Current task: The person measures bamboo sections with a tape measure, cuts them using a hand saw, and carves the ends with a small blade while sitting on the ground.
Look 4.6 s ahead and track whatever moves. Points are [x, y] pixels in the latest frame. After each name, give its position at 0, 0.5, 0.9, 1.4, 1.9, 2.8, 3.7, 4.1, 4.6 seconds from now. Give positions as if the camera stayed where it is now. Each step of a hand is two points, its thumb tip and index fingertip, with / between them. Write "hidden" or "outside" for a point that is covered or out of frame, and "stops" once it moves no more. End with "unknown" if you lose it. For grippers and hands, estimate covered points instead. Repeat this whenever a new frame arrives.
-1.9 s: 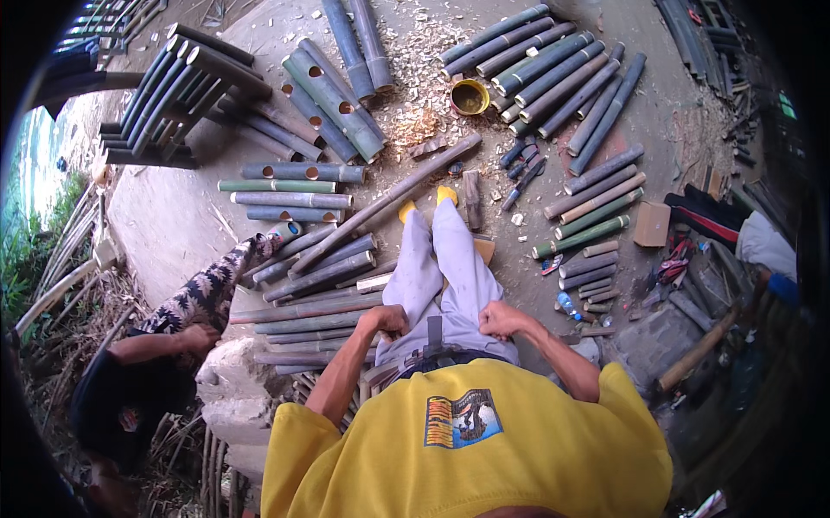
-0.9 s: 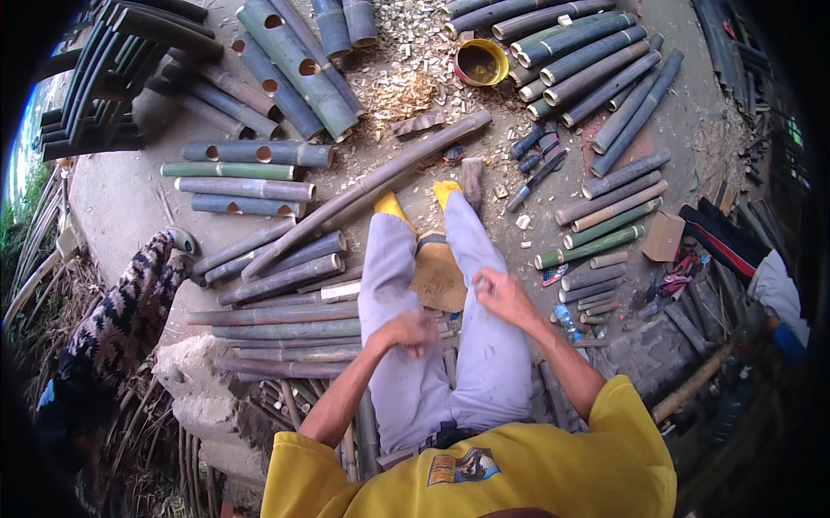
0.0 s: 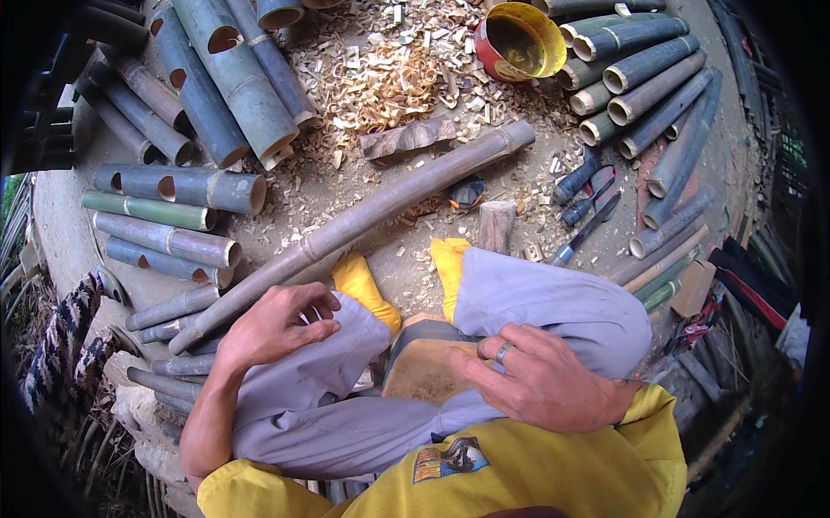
long brown bamboo pole: [348, 225] [348, 225] [348, 225] [348, 225] [348, 225] [348, 225] [306, 234] [304, 250] [303, 253]
left hand: [332, 330]/[331, 313] [324, 314]/[319, 301] [328, 312]/[322, 299] [343, 274]/[333, 262] [327, 241]/[317, 233] [252, 273]/[237, 237] [310, 252]/[298, 238] [322, 247]/[313, 229] [325, 246]/[315, 236]
right hand: [489, 382]/[460, 359] [499, 362]/[470, 336] [510, 352]/[482, 327] [512, 326]/[501, 297] [517, 328]/[510, 302] [711, 359]/[724, 339] [701, 338]/[712, 312] [695, 333]/[706, 302] [684, 334]/[694, 305]

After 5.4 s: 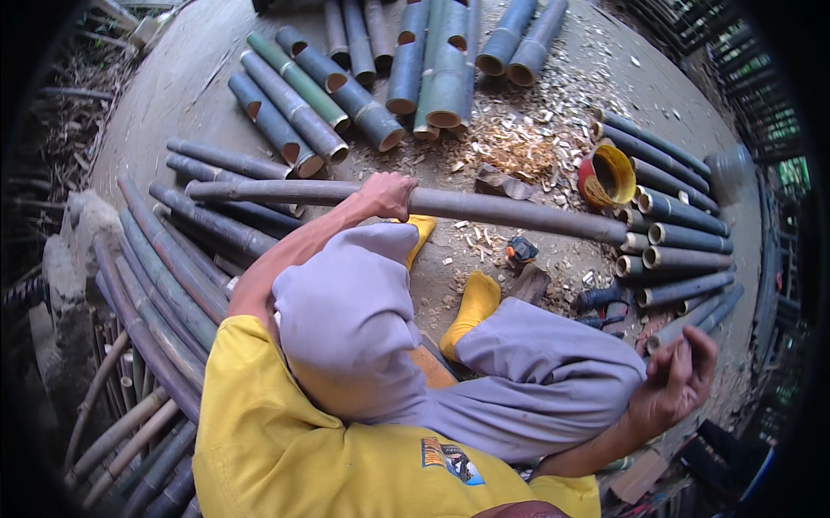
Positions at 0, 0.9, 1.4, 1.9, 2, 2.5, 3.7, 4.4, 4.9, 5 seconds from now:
long brown bamboo pole: [409, 199] outside [432, 176] [375, 214] [377, 204] [419, 190] [416, 212] [446, 212] stops
black and orange tape measure: [520, 251] [520, 251] [520, 251] [520, 251] [520, 251] [520, 251] [516, 255] [480, 230] [468, 249] [467, 254]
right hand: [685, 347]/[689, 327] [676, 352]/[684, 339] [580, 278]/[590, 244] [554, 331]/[559, 303] [546, 324]/[551, 295] [556, 252]/[560, 233] [497, 269]/[507, 253] [486, 250]/[491, 234] [477, 265]/[481, 263] [481, 268]/[486, 268]

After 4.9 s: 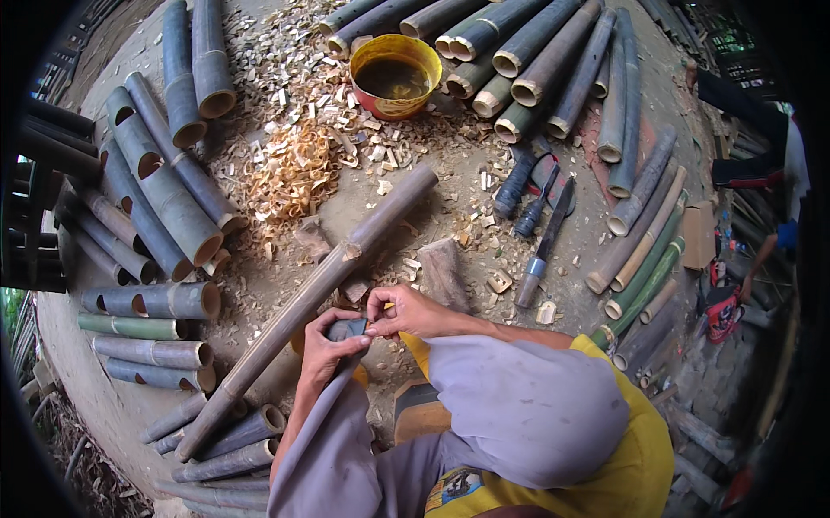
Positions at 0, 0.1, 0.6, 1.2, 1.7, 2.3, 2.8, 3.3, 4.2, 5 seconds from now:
long brown bamboo pole: [306, 302] [306, 302] [304, 302] [290, 319] [289, 324] [290, 321] [290, 320] [290, 320] [301, 303] [283, 340]
black and orange tape measure: [348, 332] [353, 333] [298, 328] [303, 314] [304, 317] [306, 316] [306, 316] [304, 317] [295, 326] [290, 389]
curved knife with dark wrapped handle: [516, 181] [516, 181] [516, 181] [518, 180] [450, 219] [366, 256] [367, 254] [367, 255] [453, 180] [492, 183]
left hand: [366, 340]/[359, 317] [368, 337]/[363, 323] [309, 317]/[282, 311] [308, 310]/[287, 308] [309, 309]/[290, 309] [311, 308]/[291, 308] [312, 308]/[292, 307] [312, 310]/[291, 309] [306, 317]/[289, 315] [309, 374]/[303, 374]
right hand: [370, 330]/[372, 320] [377, 326]/[381, 317] [436, 168]/[438, 171] [510, 164]/[538, 143] [445, 213]/[446, 203] [366, 263]/[370, 247] [367, 263]/[370, 246] [367, 263]/[370, 245] [452, 161]/[459, 135] [489, 161]/[509, 132]

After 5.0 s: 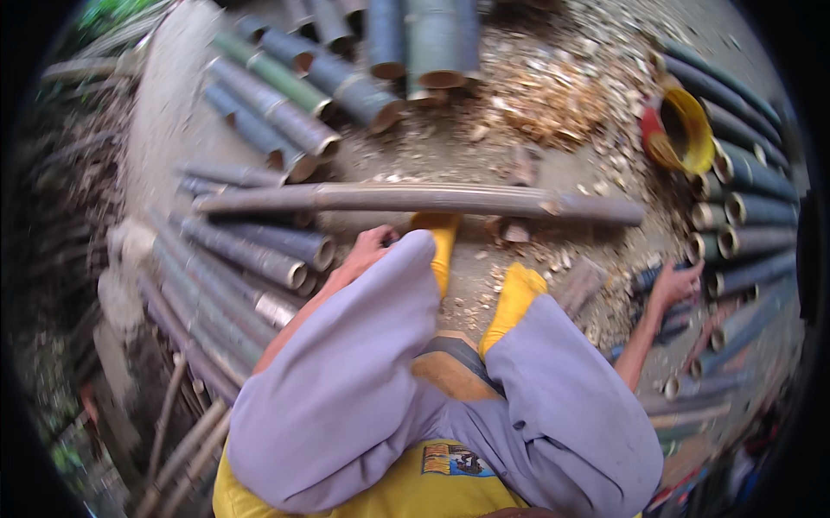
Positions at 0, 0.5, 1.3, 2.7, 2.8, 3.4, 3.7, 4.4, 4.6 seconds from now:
long brown bamboo pole: [421, 198] [411, 190] [401, 169] [486, 195] [489, 194] [512, 205] [520, 205] [538, 205] [533, 197]
black and orange tape measure: [388, 238] [412, 228] stops
curved knife with dark wrapped handle: [661, 275] [683, 280] [683, 280] [683, 280] [683, 280] [683, 280] [683, 280] [672, 288] [661, 352]
thick wooden club: [577, 286] [577, 286] [577, 286] [577, 286] [577, 286] [586, 311] [573, 332] [591, 342] [591, 342]
left hand: [412, 243]/[404, 237] [367, 186]/[376, 189] [318, 136]/[333, 135] [447, 198]/[459, 176] [447, 196]/[458, 176] [474, 207]/[480, 187] [484, 213]/[484, 184] [476, 208]/[484, 184] [475, 201]/[479, 178]
right hand: [676, 260]/[704, 261] [576, 238]/[575, 199] [573, 293]/[578, 248] [501, 243]/[526, 244] [514, 259]/[538, 252] [549, 333]/[593, 318] [539, 380]/[564, 371] [635, 287]/[667, 299] [621, 345]/[650, 358]

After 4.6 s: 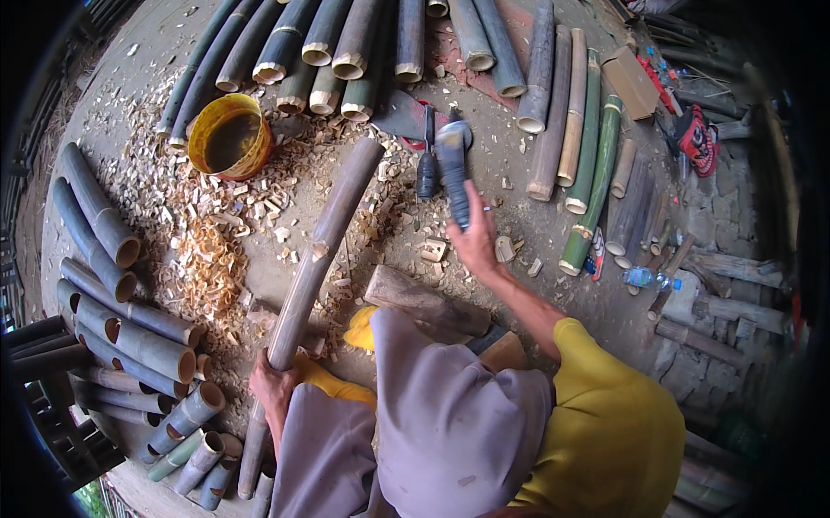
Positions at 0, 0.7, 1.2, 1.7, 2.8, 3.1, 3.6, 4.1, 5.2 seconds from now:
long brown bamboo pole: [301, 298] [294, 320] [307, 317] [295, 309] [287, 346] [287, 346] [278, 343] [284, 335] [284, 343]
curved knife with dark wrapped handle: [455, 175] [486, 114] [488, 127] stops
hand saw with white and red handle: [595, 256] [595, 256] [595, 256] [595, 256] [595, 256] [605, 253] [650, 255] [463, 330] [420, 351]
thick wooden club: [427, 302] [427, 302] [427, 302] [427, 302] [427, 302] [396, 288] [379, 282] [436, 310] [552, 282]
left hand: [291, 366]/[273, 357] [293, 375]/[263, 354] [302, 376]/[277, 360] [288, 372]/[261, 352] [335, 325]/[314, 303] [390, 287]/[359, 263] [292, 284]/[282, 277] [380, 300]/[392, 261] [293, 294]/[279, 289]
right hand: [446, 221]/[467, 181] [487, 137]/[498, 115] [473, 328]/[467, 324] [464, 337]/[454, 327] [577, 248]/[584, 225] [584, 248]/[593, 224] [625, 261]/[638, 246] [514, 318]/[509, 282] [471, 343]/[464, 311]

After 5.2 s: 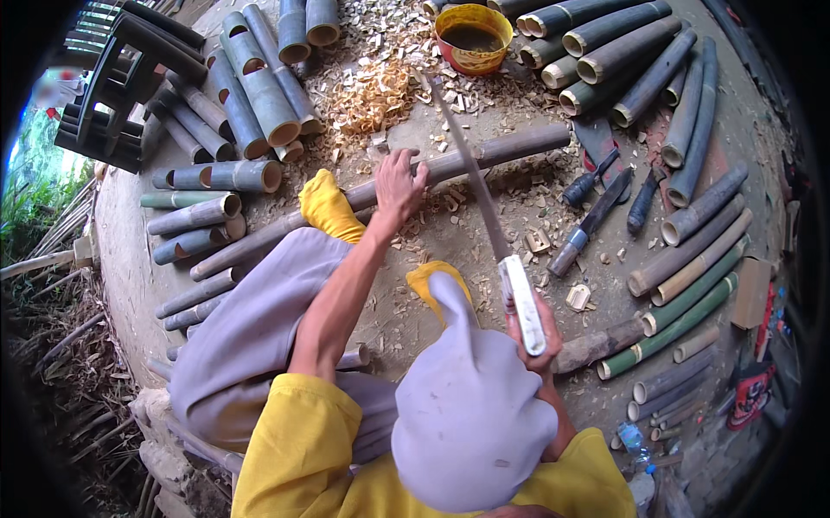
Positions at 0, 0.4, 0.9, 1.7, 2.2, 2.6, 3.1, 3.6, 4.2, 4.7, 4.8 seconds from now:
hand saw with white and red handle: [503, 253] [486, 264] [499, 304] [477, 256] [493, 306] [482, 276] [493, 311] [496, 317] [465, 210] stops
left hand: [423, 163]/[415, 152] [442, 168]/[424, 165] [447, 167]/[426, 168] [443, 174]/[424, 170] [426, 187]/[417, 173] stops
right hand: [512, 319]/[535, 287] [494, 327]/[511, 298] [502, 359]/[516, 331] [490, 321]/[499, 294] [499, 359]/[510, 333] [491, 339]/[503, 310] [500, 357]/[508, 329] [502, 362]/[512, 333] [482, 283]/[490, 255] [479, 284]/[488, 259] [475, 280]/[484, 255]

